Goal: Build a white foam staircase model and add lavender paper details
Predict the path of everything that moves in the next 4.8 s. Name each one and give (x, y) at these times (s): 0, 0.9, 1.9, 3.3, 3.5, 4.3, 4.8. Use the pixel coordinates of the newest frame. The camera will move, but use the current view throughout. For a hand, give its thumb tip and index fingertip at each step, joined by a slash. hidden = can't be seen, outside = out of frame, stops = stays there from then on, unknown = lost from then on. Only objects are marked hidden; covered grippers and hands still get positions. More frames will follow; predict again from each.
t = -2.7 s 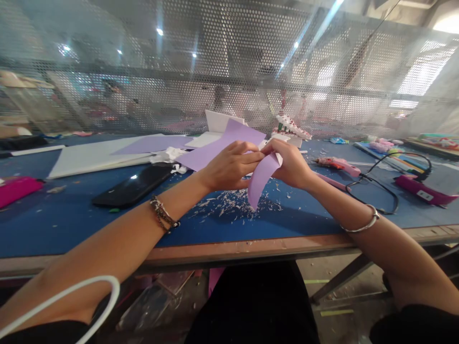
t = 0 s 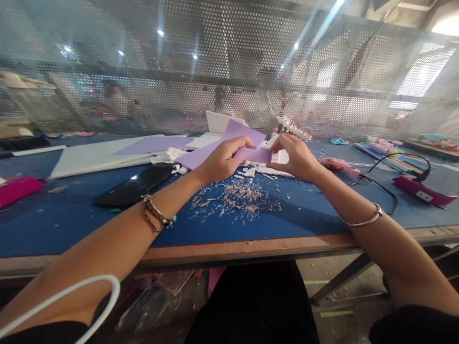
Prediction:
lavender paper strip: (254, 155) (270, 173) (254, 159) (271, 166) (258, 164) (263, 157) (254, 170)
left hand: (244, 159)/(251, 159) (268, 181)/(264, 174) (263, 176)/(269, 177) (270, 181)/(266, 173) (269, 170)/(263, 144) (266, 158)/(278, 158) (264, 159)/(259, 172)
right hand: (269, 165)/(273, 154) (258, 180)/(260, 165) (262, 175)/(263, 165) (262, 176)/(260, 164) (256, 177)/(261, 160) (260, 168)/(263, 151) (262, 169)/(265, 151)

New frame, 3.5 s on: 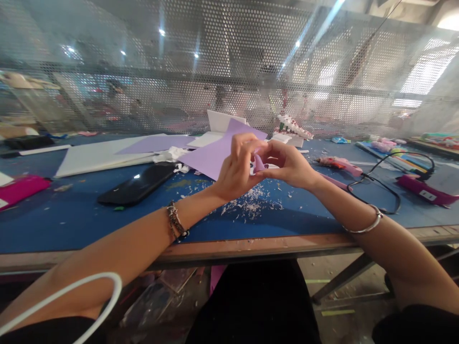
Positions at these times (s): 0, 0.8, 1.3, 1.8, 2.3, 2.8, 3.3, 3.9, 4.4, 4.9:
lavender paper strip: (259, 163) (264, 156) (255, 169) (252, 162) (255, 157) (261, 156) (258, 156) (256, 163) (251, 169) (248, 172)
left hand: (270, 169)/(264, 143) (267, 157)/(279, 157) (265, 158)/(260, 171) (260, 159)/(262, 165) (255, 158)/(252, 164) (261, 156)/(254, 163) (261, 155)/(251, 165) (262, 163)/(261, 159) (264, 157)/(261, 162) (267, 162)/(264, 159)
right hand: (257, 176)/(262, 159) (261, 167)/(264, 150) (264, 167)/(266, 150) (266, 167)/(268, 149) (265, 165)/(269, 148) (275, 154)/(273, 156) (268, 154)/(268, 138) (270, 157)/(271, 147) (267, 158)/(265, 151) (265, 162)/(260, 154)

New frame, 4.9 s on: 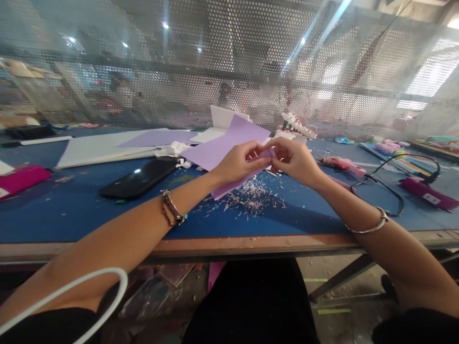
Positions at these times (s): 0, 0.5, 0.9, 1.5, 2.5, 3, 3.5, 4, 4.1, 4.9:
lavender paper strip: (252, 169) (248, 169) (247, 169) (249, 168) (264, 176) (266, 178) (263, 153) (262, 149) (257, 151) (256, 153)
left hand: (271, 160)/(267, 157) (266, 159)/(269, 161) (262, 160)/(260, 168) (261, 163)/(256, 170) (266, 166)/(271, 159) (266, 164)/(269, 164) (248, 153)/(264, 142) (255, 145)/(258, 152) (255, 145)/(253, 152) (252, 148)/(242, 154)
right hand: (269, 159)/(265, 151) (267, 172)/(261, 154) (269, 172)/(264, 154) (271, 171)/(268, 157) (269, 172)/(265, 160) (266, 173)/(261, 164) (271, 160)/(273, 145) (276, 157)/(278, 142) (277, 155)/(279, 139) (278, 161)/(280, 147)

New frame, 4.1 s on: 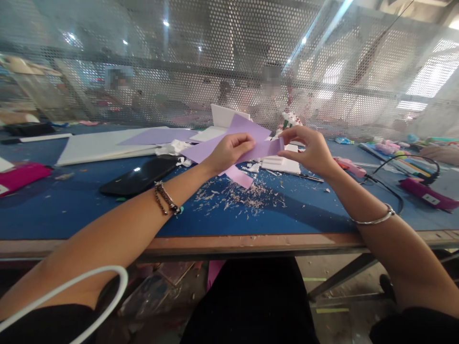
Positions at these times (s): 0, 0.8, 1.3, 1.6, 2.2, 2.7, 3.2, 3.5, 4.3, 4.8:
lavender paper strip: (258, 150) (257, 152) (256, 154) (276, 164) (273, 172) (265, 157) (271, 161) (275, 146) (267, 160) (264, 159)
left hand: (256, 143)/(254, 151) (253, 147)/(243, 153) (255, 147)/(247, 153) (272, 167)/(281, 164) (271, 192)/(270, 170) (261, 178)/(279, 167) (261, 158)/(281, 144) (255, 147)/(274, 140) (276, 158)/(271, 163) (273, 155)/(268, 162)
right hand: (278, 154)/(280, 139) (279, 161)/(281, 147) (277, 162)/(280, 150) (274, 162)/(274, 153) (269, 172)/(266, 160) (267, 166)/(269, 161) (274, 154)/(274, 147) (282, 150)/(282, 142) (268, 173)/(270, 156) (269, 169)/(267, 152)

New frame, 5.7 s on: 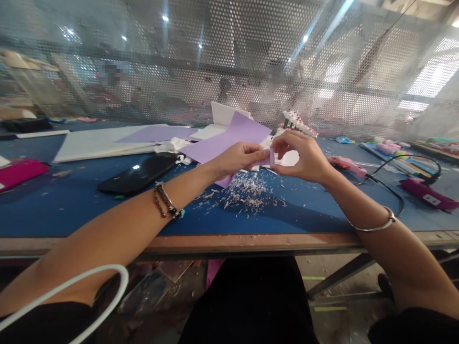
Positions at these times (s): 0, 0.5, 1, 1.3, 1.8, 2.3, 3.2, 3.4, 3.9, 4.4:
lavender paper strip: (265, 159) (265, 159) (266, 166) (272, 173) (272, 167) (267, 171) (271, 154) (276, 160) (279, 163) (271, 158)
left hand: (273, 153)/(262, 163) (273, 155)/(259, 165) (271, 156)/(273, 161) (261, 171)/(275, 168) (272, 178)/(276, 164) (265, 155)/(281, 143) (274, 161)/(258, 150) (275, 164)/(263, 159) (273, 166)/(268, 162) (273, 183)/(267, 172)
right hand: (274, 166)/(273, 152) (276, 168)/(275, 156) (273, 169)/(273, 158) (271, 171)/(269, 154) (270, 172)/(266, 157) (274, 160)/(270, 151) (267, 175)/(265, 166) (266, 176)/(268, 168) (266, 179)/(263, 169) (269, 175)/(263, 163)

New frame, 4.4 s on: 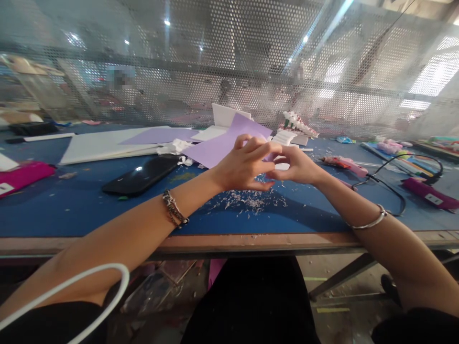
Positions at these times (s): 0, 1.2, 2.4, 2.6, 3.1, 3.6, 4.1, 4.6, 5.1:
lavender paper strip: (271, 159) (268, 151) (271, 170) (272, 167) (278, 158) (276, 148) (274, 153) (267, 155) (265, 170)
left hand: (274, 184)/(267, 172) (254, 147)/(272, 142) (278, 178)/(289, 163) (275, 193)/(292, 155) (271, 164)/(289, 148) (260, 149)/(277, 141) (262, 150)/(276, 146) (275, 165)/(274, 141) unknown
right hand: (269, 175)/(264, 164) (279, 159)/(279, 151) (272, 175)/(274, 165) (273, 173)/(274, 166) (270, 169)/(271, 159) (277, 155)/(279, 148) (279, 159)/(279, 152) (268, 175)/(267, 168) (264, 179)/(265, 170)

